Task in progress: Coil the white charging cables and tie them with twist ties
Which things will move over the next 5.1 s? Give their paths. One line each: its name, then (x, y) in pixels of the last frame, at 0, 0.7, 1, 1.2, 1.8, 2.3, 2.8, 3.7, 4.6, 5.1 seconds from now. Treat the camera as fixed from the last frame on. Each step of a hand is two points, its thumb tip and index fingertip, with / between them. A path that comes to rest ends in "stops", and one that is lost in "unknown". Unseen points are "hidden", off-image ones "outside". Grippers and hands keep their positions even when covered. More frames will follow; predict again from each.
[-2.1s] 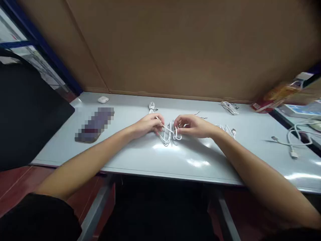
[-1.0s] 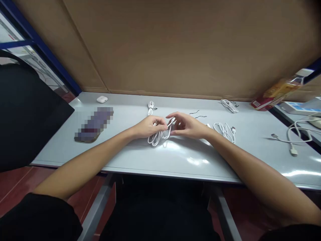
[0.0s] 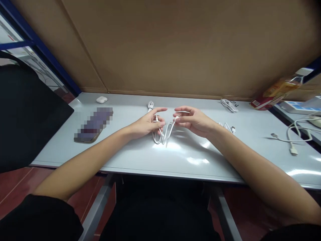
white charging cable: (163, 133) (165, 129) (166, 130) (166, 130) (168, 124) (171, 126) (170, 129) (167, 125) (167, 127) (170, 126)
left hand: (166, 124)/(168, 110) (170, 124)/(170, 128) (168, 126)/(168, 132) (166, 127)/(169, 132) (153, 104)/(150, 103) (144, 113)/(148, 111) (150, 121)/(153, 117) (163, 130)/(168, 128) (168, 127)/(165, 120) (172, 131)/(168, 135)
right hand: (176, 120)/(175, 111) (171, 124)/(168, 120) (171, 125)/(168, 127) (170, 125)/(170, 130) (185, 115)/(185, 112) (196, 120)/(192, 116) (191, 130)/(191, 126) (170, 127)/(173, 126) (168, 126)/(174, 127) (174, 121)/(180, 129)

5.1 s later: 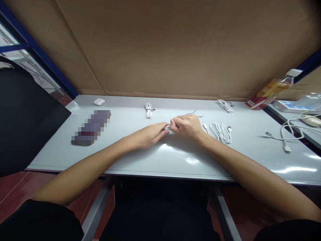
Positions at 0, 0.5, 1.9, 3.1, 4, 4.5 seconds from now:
white charging cable: (168, 127) (167, 128) (166, 117) (171, 122) stops
black twist tie: (199, 116) (199, 116) hidden (165, 130) (168, 127) (169, 126)
left hand: (169, 132)/(165, 136) (168, 132)/(164, 135) (165, 117)/(164, 127) (168, 124)/(163, 132) stops
right hand: (172, 122)/(177, 130) (170, 124)/(176, 132) (166, 123)/(165, 126) (165, 136)/(167, 122) (166, 130)/(167, 124) (167, 129)/(171, 128)

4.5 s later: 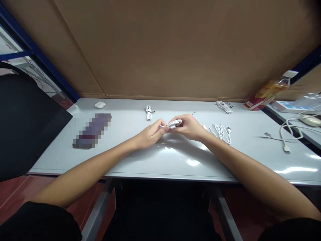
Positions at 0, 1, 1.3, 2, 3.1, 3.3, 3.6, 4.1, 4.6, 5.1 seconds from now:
white charging cable: (172, 125) (166, 125) (165, 124) (164, 122) (167, 120) (167, 120) (163, 120) (164, 124) (163, 126) (162, 126)
black twist tie: (169, 128) hidden hidden (165, 123) (169, 123) (170, 122) (165, 121) stops
left hand: (168, 127)/(164, 132) (168, 127)/(167, 135) (169, 126)/(166, 135) (166, 120)/(166, 129) (167, 125)/(169, 119) (167, 124)/(168, 118) (166, 120)/(165, 113) (167, 123)/(169, 119) (167, 123)/(166, 117) (167, 123)/(165, 118)
right hand: (167, 131)/(170, 130) (166, 126)/(176, 128) (167, 122)/(174, 128) (168, 125)/(168, 128) (167, 123)/(172, 127) (168, 124)/(173, 127) (172, 123)/(167, 119) (169, 125)/(167, 126) (171, 124)/(167, 128) (170, 125)/(167, 131)

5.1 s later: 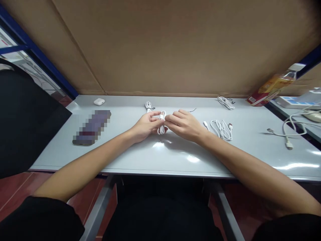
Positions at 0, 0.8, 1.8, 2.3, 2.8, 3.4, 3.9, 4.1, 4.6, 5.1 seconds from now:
left hand: (167, 119)/(165, 114) (167, 122)/(163, 112) (166, 121)/(160, 110) (165, 120)/(159, 111) (167, 127)/(166, 127) (167, 124)/(163, 117) stops
right hand: (170, 121)/(167, 127) (167, 120)/(170, 124) (169, 122)/(167, 125) (167, 121)/(167, 126) (169, 122)/(173, 125) (169, 117)/(169, 120) (174, 117)/(173, 123) (174, 120)/(173, 124) (188, 116)/(193, 118) (219, 145)/(227, 143)

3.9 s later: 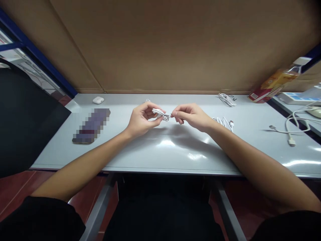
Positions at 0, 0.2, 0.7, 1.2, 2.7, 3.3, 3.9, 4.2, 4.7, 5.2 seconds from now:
left hand: (166, 120)/(160, 112) (166, 120)/(160, 112) (165, 120)/(161, 112) (165, 120)/(162, 113) (167, 120)/(160, 113) (165, 118)/(161, 108) (167, 120)/(164, 107) (167, 120)/(162, 107) (165, 116)/(158, 105) (165, 116)/(156, 108)
right hand: (173, 114)/(173, 120) (173, 118)/(173, 122) (188, 114)/(194, 115) (220, 142)/(228, 140) (167, 124)/(168, 117) (167, 120)/(167, 122) (167, 121)/(165, 121) (170, 116)/(167, 122) (173, 120)/(165, 117) (167, 120)/(164, 115)

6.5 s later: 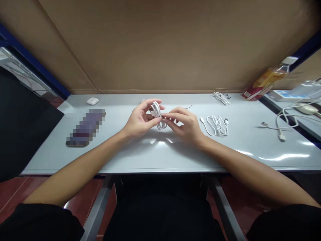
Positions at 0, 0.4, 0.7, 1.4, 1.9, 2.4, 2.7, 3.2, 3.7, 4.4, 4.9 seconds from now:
white charging cable: (159, 116) (160, 119) (159, 119) (160, 121) (159, 119) (160, 122) (161, 121) (159, 120) (159, 123) (161, 123) (162, 120)
left hand: (164, 120)/(161, 103) (163, 121)/(163, 105) (163, 122)/(165, 106) (165, 123)/(165, 104) (164, 121)/(161, 102) (165, 123)/(164, 104) (164, 121)/(163, 103) (164, 120)/(160, 103) (164, 123)/(163, 105) (166, 124)/(163, 108) (166, 125)/(168, 118)
right hand: (165, 120)/(160, 118) (168, 122)/(162, 123) (167, 122)/(161, 123) (168, 124)/(166, 127) (166, 125)/(163, 124) (168, 124)/(167, 129) (167, 122)/(168, 126) (166, 122)/(164, 123) (165, 124)/(163, 127) (167, 124)/(166, 128) (168, 123)/(166, 129)

